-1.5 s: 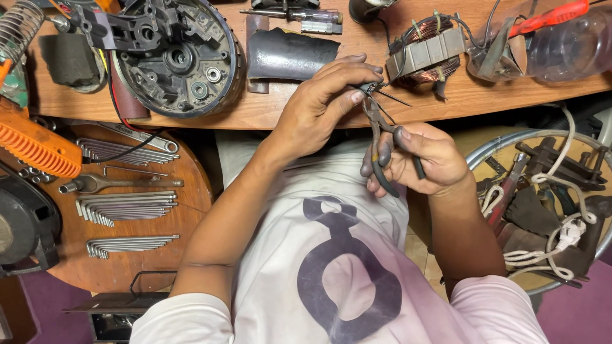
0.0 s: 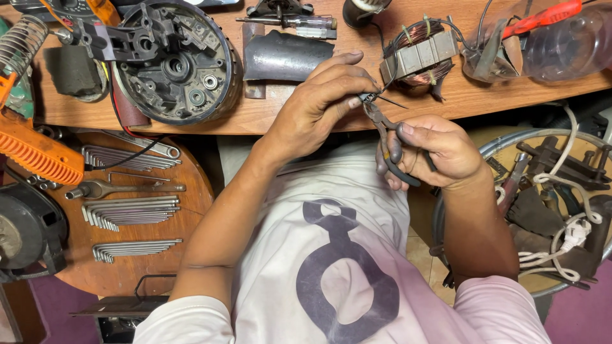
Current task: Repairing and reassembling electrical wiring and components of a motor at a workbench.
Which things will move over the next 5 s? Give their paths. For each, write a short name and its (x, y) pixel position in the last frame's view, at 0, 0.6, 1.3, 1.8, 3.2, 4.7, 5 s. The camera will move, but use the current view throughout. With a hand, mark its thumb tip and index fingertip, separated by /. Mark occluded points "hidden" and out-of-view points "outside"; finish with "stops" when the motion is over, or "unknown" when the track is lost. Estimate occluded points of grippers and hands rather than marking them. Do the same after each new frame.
black-handled cutting pliers: (386, 132) (387, 132) (387, 133) (385, 133) (385, 131) (381, 135) (340, 134)
small grey switch with black wires: (367, 97) (368, 97) (367, 94) (368, 99) (369, 95) (355, 83) (345, 78)
left hand: (359, 98)/(376, 88) (360, 100)/(373, 92) (358, 97)/(371, 87) (361, 102)/(375, 93) (360, 99)/(374, 89) (351, 91)/(362, 77) (344, 86)/(354, 67)
right hand: (403, 130)/(399, 158) (403, 130)/(400, 157) (395, 130)/(386, 159) (405, 133)/(399, 160) (400, 129)/(393, 155) (392, 138)/(376, 157) (331, 138)/(345, 124)

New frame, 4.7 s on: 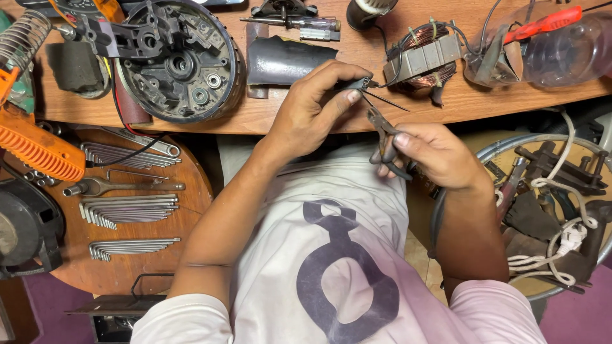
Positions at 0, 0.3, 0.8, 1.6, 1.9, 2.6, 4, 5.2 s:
black-handled cutting pliers: (386, 136) (344, 134) (352, 120) stops
left hand: (355, 92)/(366, 78) (348, 86)/(358, 67) (350, 88)/(355, 71) (360, 88)/(363, 80) (358, 89)/(363, 79) (365, 85)/(370, 75) stops
right hand: (395, 140)/(378, 158) (333, 138)/(348, 125) (361, 116)/(369, 112) (381, 92)/(384, 77) (384, 92)/(383, 76) (385, 89)/(384, 70) (385, 86)/(385, 73) (382, 87)/(382, 81)

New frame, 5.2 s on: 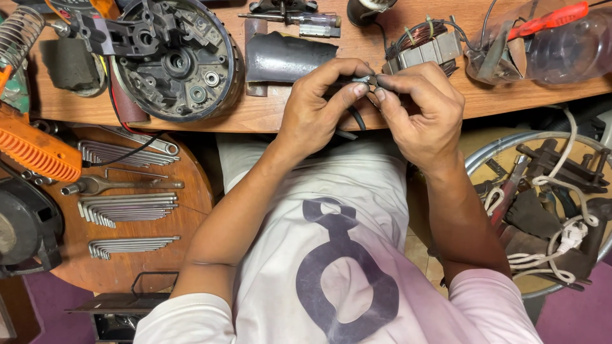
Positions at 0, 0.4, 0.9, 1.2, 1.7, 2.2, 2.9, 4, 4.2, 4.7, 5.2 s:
left hand: (361, 85)/(367, 74) (362, 84)/(370, 75) (365, 84)/(367, 73) (365, 89)/(366, 76) (365, 85)/(371, 73) (366, 85)/(372, 76) (363, 89)/(370, 80) stops

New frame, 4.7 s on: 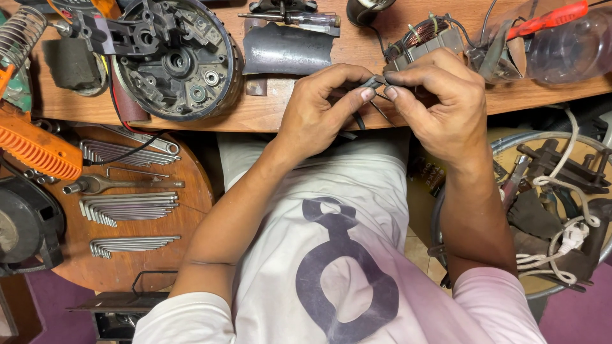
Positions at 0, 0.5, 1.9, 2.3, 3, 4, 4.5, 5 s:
small grey switch with black wires: (371, 83) (372, 84) (368, 77) (377, 94) (378, 100) (383, 102) (389, 107) (375, 97)
right hand: (389, 83)/(391, 79) (386, 87)/(388, 81) (398, 85)/(418, 72) (374, 104)/(389, 91) (381, 108)/(388, 100) (384, 102)/(391, 98) (386, 108)/(391, 100) (375, 104)/(386, 96)

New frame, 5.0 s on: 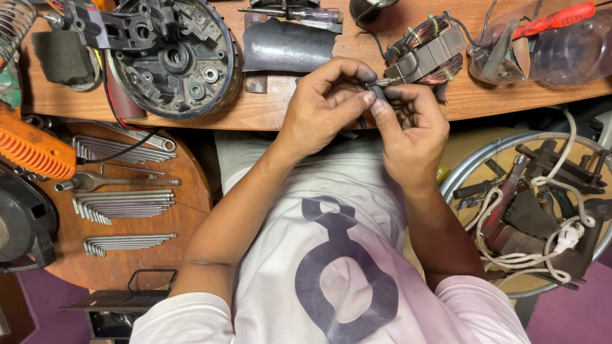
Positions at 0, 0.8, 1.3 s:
left hand: (371, 97)/(369, 81) (371, 97)/(367, 68) (370, 100)/(359, 69)
right hand: (378, 101)/(390, 93) (390, 87)/(390, 79) (394, 84)/(392, 80)

